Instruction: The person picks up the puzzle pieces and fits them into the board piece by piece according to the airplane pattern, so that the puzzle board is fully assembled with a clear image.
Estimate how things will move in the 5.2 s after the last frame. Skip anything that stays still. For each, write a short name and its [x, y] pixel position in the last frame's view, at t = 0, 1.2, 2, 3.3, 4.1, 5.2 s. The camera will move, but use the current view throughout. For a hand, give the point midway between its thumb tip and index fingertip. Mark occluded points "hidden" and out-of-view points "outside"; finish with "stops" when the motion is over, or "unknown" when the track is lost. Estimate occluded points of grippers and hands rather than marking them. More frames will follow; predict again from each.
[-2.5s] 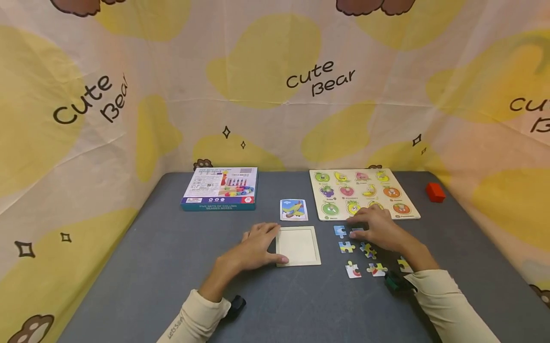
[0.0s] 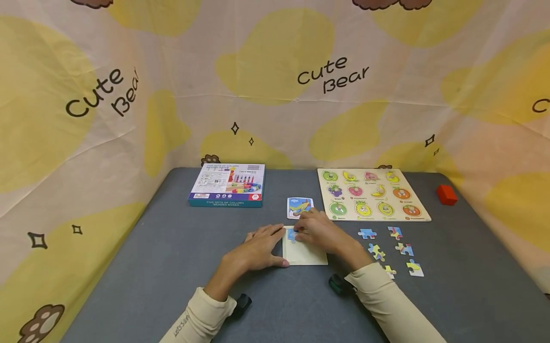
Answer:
blue sky edge puzzle piece: [367, 233] [367, 233] [367, 233] [366, 234] [339, 232] [302, 233]
right hand: [292, 235] [295, 232] [349, 233] [364, 237] [339, 236] [304, 236]

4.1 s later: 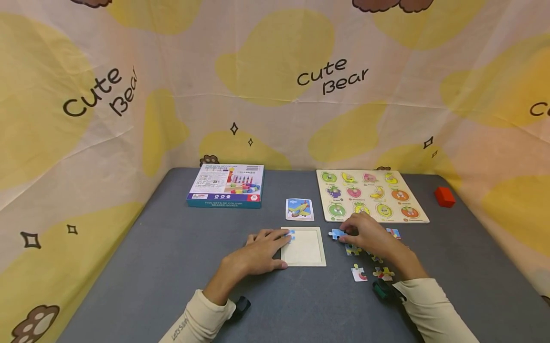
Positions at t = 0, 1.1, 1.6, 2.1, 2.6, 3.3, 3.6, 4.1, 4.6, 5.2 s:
blue sky edge puzzle piece: [338, 233] [301, 234] stops
right hand: [337, 238] [303, 237] [300, 236] [299, 237] [299, 236] [319, 236] [340, 234] [376, 236] [393, 237] [389, 237]

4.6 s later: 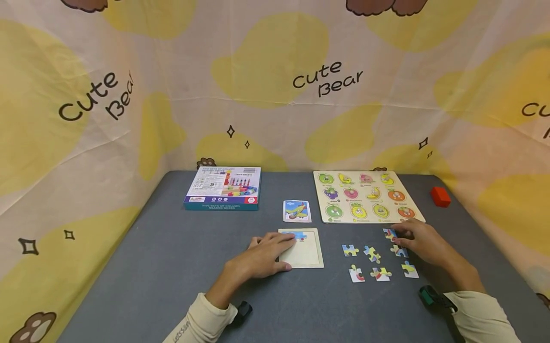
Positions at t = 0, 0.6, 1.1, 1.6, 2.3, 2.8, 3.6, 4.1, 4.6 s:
blue corner puzzle piece with red and yellow tail: [390, 234] [390, 234] [390, 234] [391, 235] [368, 233] [339, 231] [313, 235] stops
right hand: [389, 237] [386, 237] [387, 236] [389, 239] [367, 236] [338, 234] [312, 237] [308, 237] [306, 238]

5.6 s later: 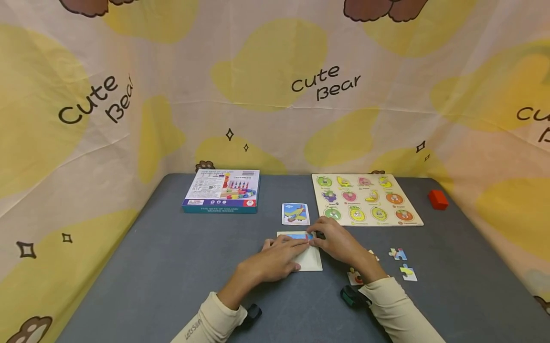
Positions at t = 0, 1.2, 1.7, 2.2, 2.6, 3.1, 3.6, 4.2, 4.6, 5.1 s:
blue and green edge puzzle piece: hidden [348, 253] [348, 252] [335, 248] [314, 248] [294, 251] [288, 250] stops
left hand: [303, 256] [302, 256] [287, 251] [283, 255] stops
right hand: [305, 238] [347, 256] [347, 256] [335, 252] [317, 250] [296, 252] [287, 253] stops

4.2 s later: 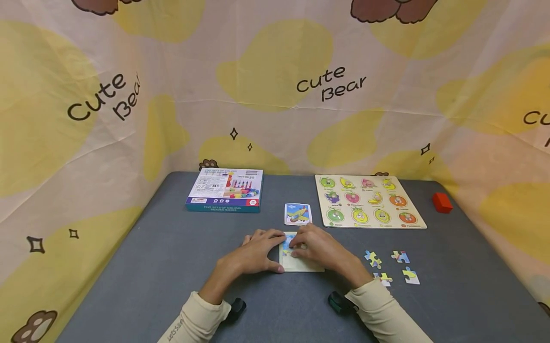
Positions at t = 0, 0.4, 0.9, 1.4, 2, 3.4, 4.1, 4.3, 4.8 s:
yellow and blue airplane body puzzle piece: [373, 258] [373, 258] [373, 258] [373, 258] hidden [373, 257] [372, 256] [367, 255] [342, 248]
right hand: [288, 252] [289, 251] [289, 251] [304, 251] [338, 253] [371, 261] [371, 262] [366, 260] [341, 252]

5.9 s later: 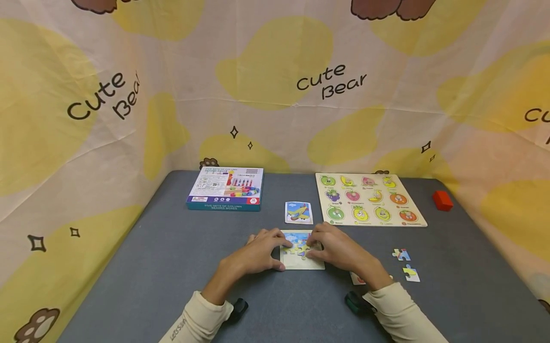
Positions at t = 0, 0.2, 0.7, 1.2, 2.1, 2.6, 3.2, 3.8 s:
right hand: [305, 253] [302, 252] [299, 250] [299, 249] [300, 250] [308, 248] [346, 249] [381, 252]

